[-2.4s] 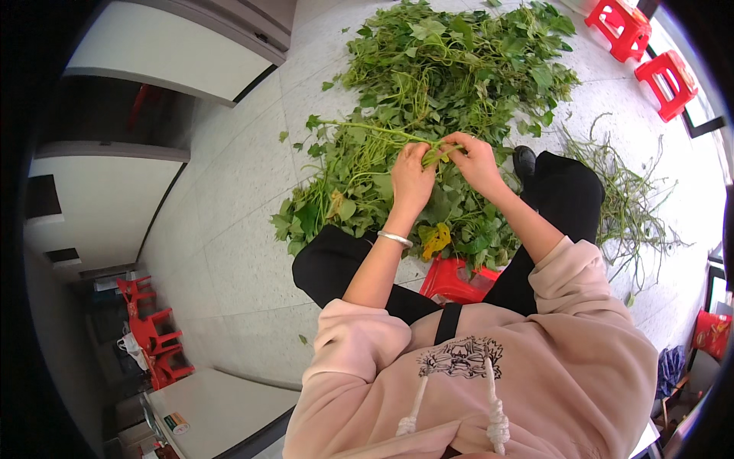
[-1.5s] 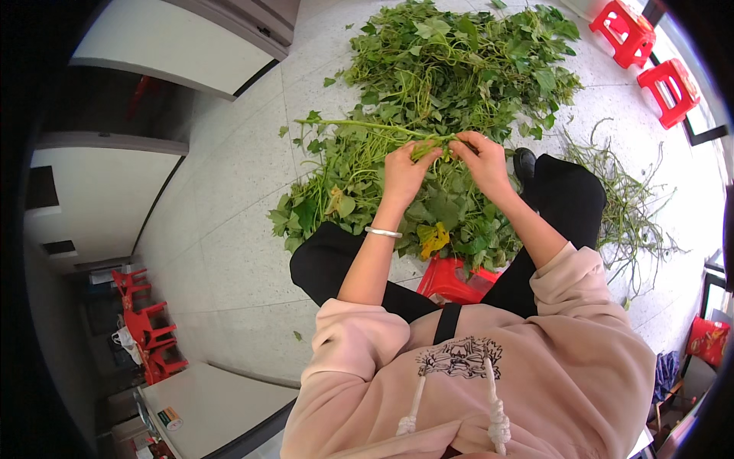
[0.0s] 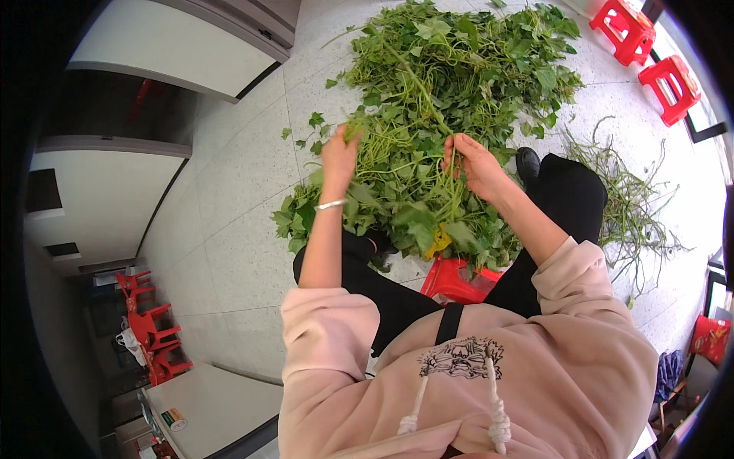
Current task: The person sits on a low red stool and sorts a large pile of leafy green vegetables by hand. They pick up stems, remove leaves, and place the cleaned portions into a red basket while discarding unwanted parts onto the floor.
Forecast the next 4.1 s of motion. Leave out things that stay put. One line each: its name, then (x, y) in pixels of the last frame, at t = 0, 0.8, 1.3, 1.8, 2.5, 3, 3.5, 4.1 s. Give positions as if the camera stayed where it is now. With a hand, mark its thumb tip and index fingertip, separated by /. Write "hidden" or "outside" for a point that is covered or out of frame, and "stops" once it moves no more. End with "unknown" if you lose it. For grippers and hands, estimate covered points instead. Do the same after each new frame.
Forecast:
leafy green vine: (450, 140) (439, 143) (450, 168) (448, 176) (572, 112) (474, 140) (438, 138) (439, 150)
bunch of green leaf stalks: (353, 131) (411, 153) (359, 140) (407, 184) (391, 184) hidden hidden hidden
left hand: (363, 138)/(356, 132) (422, 156)/(423, 143) (350, 142)/(364, 128) (424, 185)/(435, 182) (401, 174)/(417, 169) (415, 142)/(411, 127) (440, 160)/(421, 133) (433, 146)/(435, 154)
right hand: (455, 136)/(449, 147) (443, 151)/(439, 148) (448, 149)/(448, 156) (434, 161)/(431, 172) (594, 104)/(590, 102) (480, 109)/(463, 112) (448, 125)/(436, 128) (440, 152)/(440, 150)

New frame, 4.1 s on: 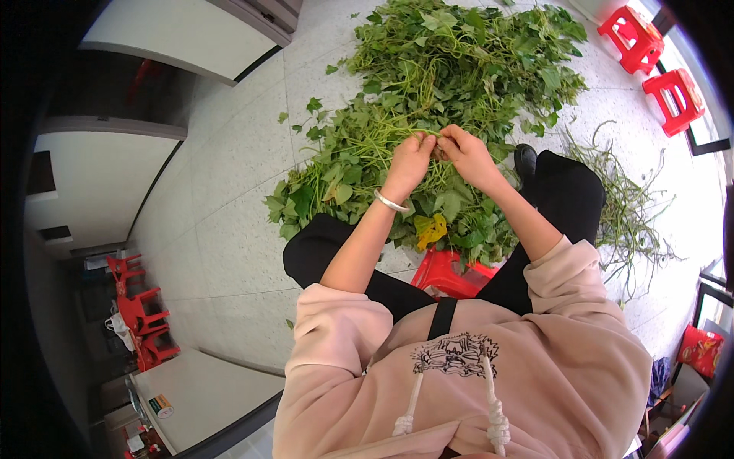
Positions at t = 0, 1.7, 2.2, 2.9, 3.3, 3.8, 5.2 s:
leafy green vine: (438, 140) (431, 147) (434, 152) (446, 159) (436, 143) (436, 165) hidden
left hand: (432, 135)/(434, 144) (419, 130)/(421, 131) (427, 141)/(424, 138) (404, 127)/(405, 138) (427, 130)/(422, 129) (405, 131)/(404, 133) (368, 134)/(349, 119)
right hand: (440, 142)/(440, 140) (439, 145)/(438, 144) (430, 150)/(432, 146) (445, 141)/(448, 140) (439, 148)/(438, 140) (440, 162)/(439, 156) (577, 137)/(578, 135)

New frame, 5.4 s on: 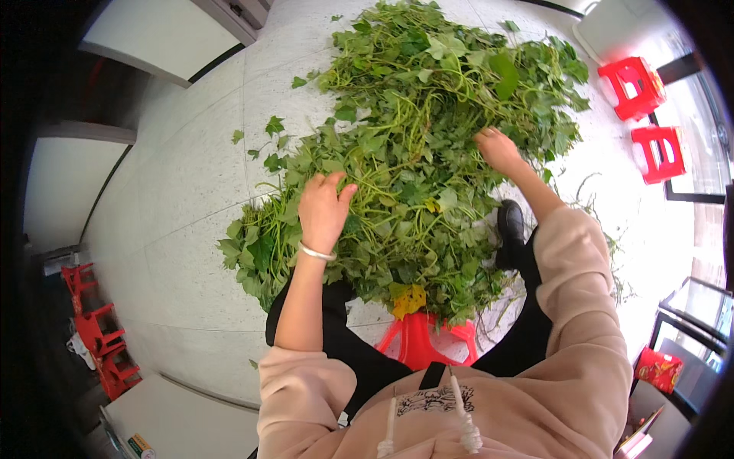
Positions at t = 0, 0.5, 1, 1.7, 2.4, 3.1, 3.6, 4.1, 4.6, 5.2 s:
long thick vine with broad leaves: (482, 94) (468, 85) (523, 5) (406, 159) (459, 194) (463, 240) (504, 205) (459, 230) (526, 174) (434, 217)
left hand: (357, 191)/(339, 179) (356, 188)/(350, 187) (361, 184)/(358, 182) (428, 174)/(426, 147) (373, 217)/(348, 194) (364, 216)/(353, 209) (373, 216)/(336, 176) (416, 240)/(411, 242) (356, 222)/(361, 226) (421, 245)/(423, 237)
right hand: (486, 146)/(484, 141) (454, 95)/(458, 93) (539, 23)/(535, 27) (531, 201)/(530, 187) (472, 213)/(461, 225) (489, 253)/(484, 266) (524, 237)/(515, 252) (470, 235)/(468, 248) (543, 203)/(534, 211) (448, 246)/(442, 238)

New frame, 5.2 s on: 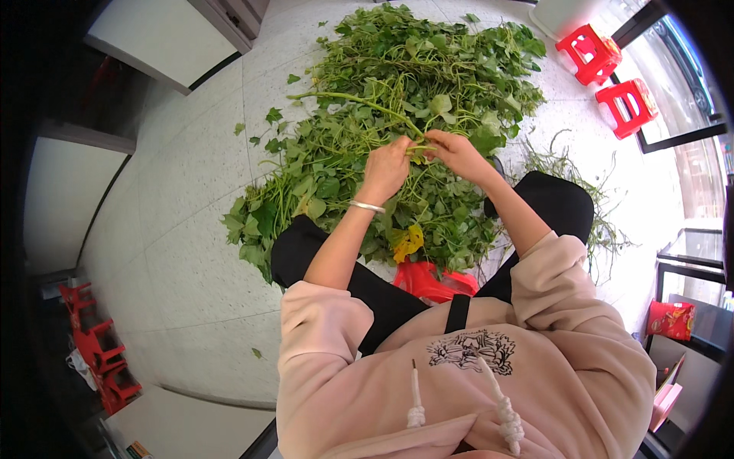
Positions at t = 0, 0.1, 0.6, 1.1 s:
long thick vine with broad leaves: (413, 126) (412, 138) (454, 92) (455, 86)
small bunch of green leaf stalks: (411, 151) (403, 156) (393, 150) (395, 169)
left hand: (406, 151)/(407, 148) (403, 153)/(401, 155) (407, 150)/(411, 136) (431, 152)/(427, 148)
right hand: (427, 146)/(422, 143) (429, 149)/(425, 143) (454, 103)/(446, 106) (456, 103)/(449, 110)

